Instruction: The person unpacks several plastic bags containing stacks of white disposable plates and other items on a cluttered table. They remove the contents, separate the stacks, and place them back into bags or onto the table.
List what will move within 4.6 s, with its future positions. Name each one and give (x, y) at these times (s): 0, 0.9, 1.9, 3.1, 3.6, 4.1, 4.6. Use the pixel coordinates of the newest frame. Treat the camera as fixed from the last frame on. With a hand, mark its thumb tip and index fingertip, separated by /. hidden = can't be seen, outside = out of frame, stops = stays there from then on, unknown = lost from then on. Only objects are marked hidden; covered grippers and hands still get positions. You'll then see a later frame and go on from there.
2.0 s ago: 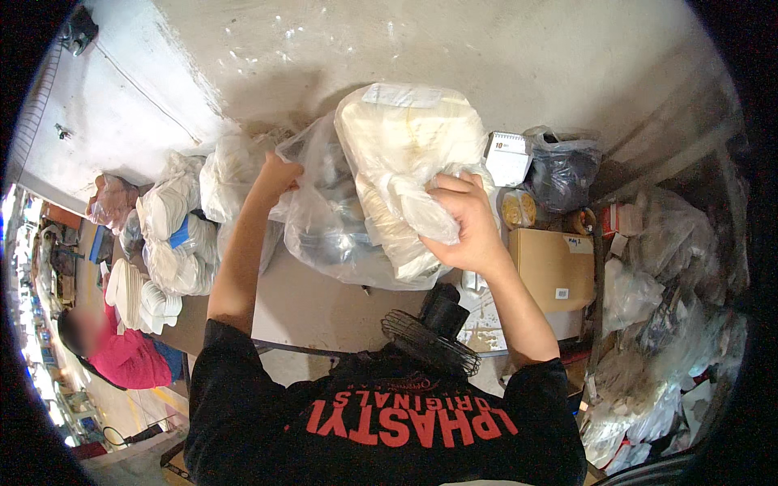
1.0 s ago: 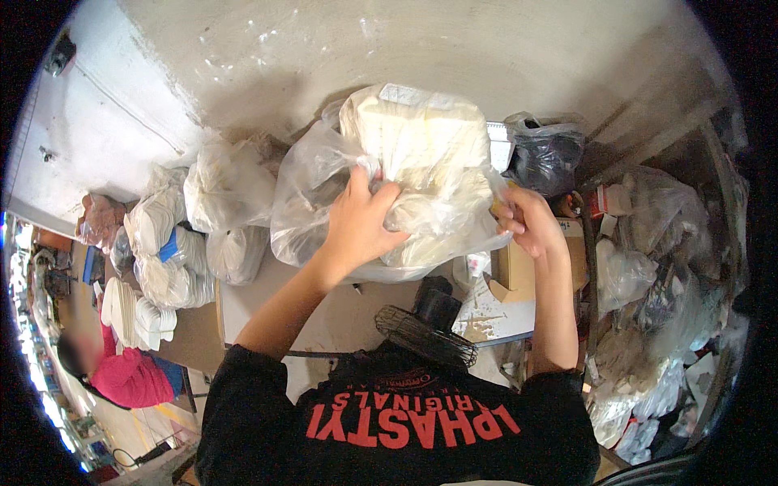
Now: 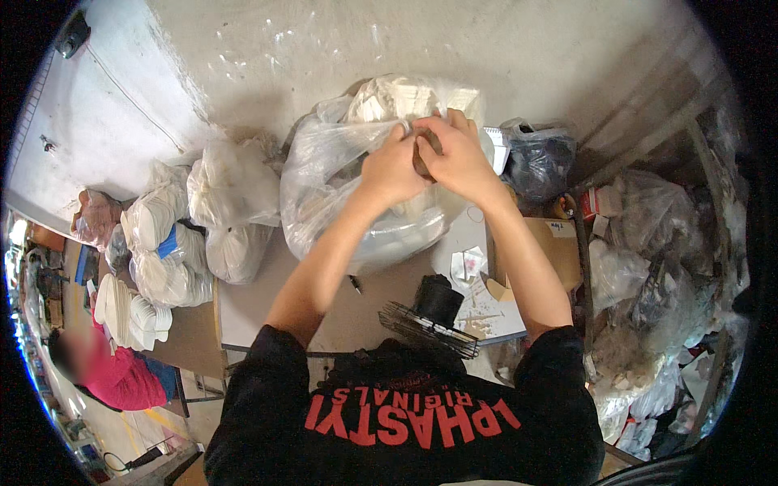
left hand: (427, 173)/(427, 139) (296, 275)/(284, 257) (368, 341)/(340, 318) (374, 336)/(340, 314) unknown
right hand: (424, 142)/(421, 119) (560, 243)/(556, 237) (484, 335)/(482, 337) (493, 371)/(490, 372) (505, 368)/(499, 378) (489, 367)/(493, 354) (490, 366)/(493, 352)

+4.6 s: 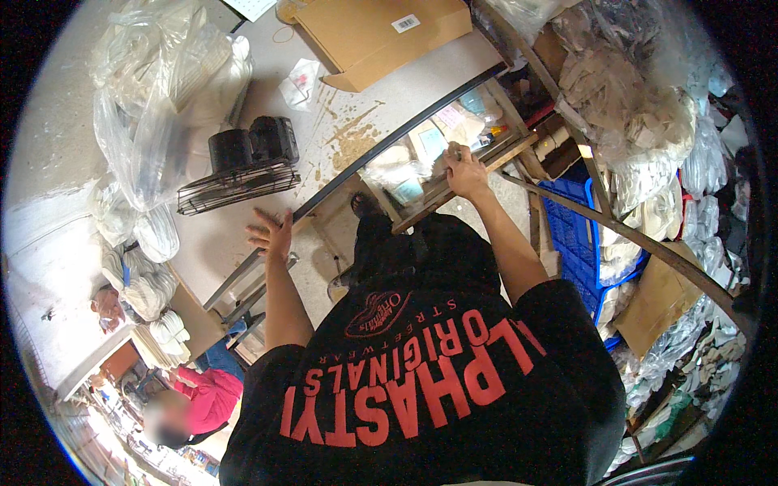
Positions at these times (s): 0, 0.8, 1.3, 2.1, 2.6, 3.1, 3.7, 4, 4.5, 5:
flat plastic packet with teal label: (479, 104) (479, 104) (479, 104) (479, 104) (479, 104) (479, 104) (479, 104) (479, 104) (478, 105) (496, 111)
right hand: (449, 172)/(444, 153) (430, 203)/(410, 196) (435, 206)/(413, 199) (442, 169)/(438, 152) (449, 147)/(461, 139) (447, 153)/(458, 141) (486, 114)/(490, 116) (482, 107)/(487, 104) (481, 102)/(494, 107) (517, 107)/(517, 109)

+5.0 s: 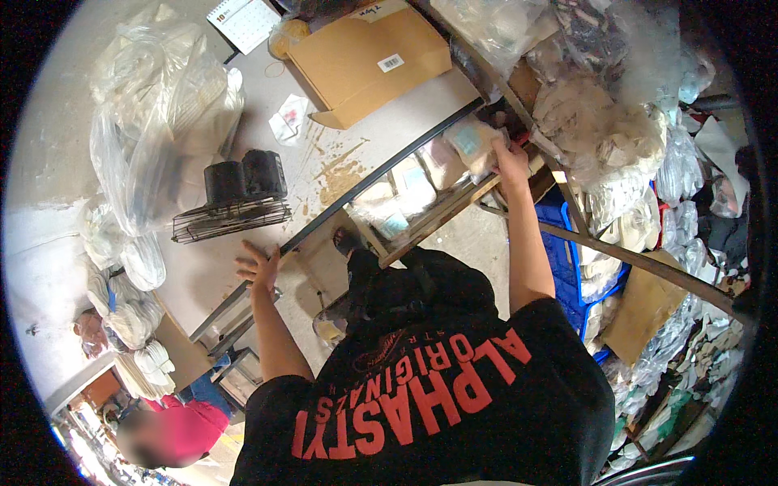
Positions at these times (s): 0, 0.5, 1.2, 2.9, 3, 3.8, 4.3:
flat plastic packet with teal label: (474, 146) (496, 220) (378, 285) (214, 341) (211, 340) (167, 344) (113, 350)
left hand: (280, 249)/(245, 242) (275, 245)/(246, 244) (376, 276)/(358, 242) (226, 341)/(221, 326) (221, 343)/(219, 329) (163, 351)/(165, 338) (148, 336)/(149, 330)
right hand: (493, 139)/(494, 141) (513, 152)/(489, 134) (424, 150)/(403, 179) (402, 181)/(398, 183) (399, 186)/(397, 190) (259, 264)/(264, 265) (279, 258)/(286, 263)

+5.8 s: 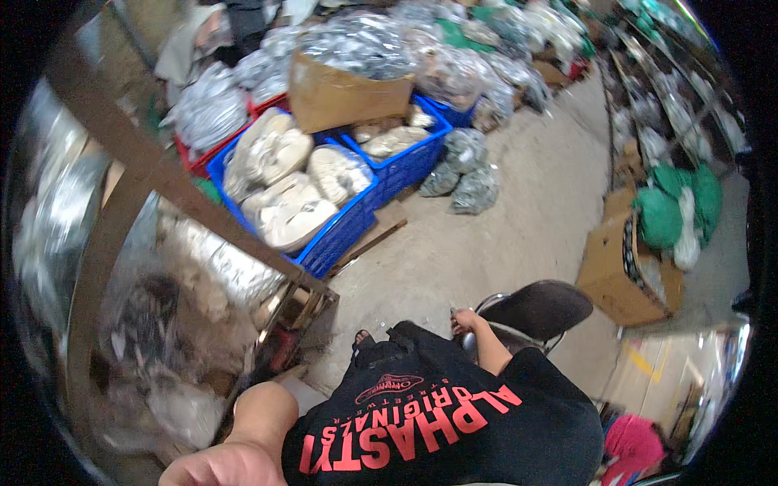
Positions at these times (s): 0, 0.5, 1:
right hand: (451, 317)/(448, 319) (472, 314)/(470, 320) (522, 225)/(512, 227)

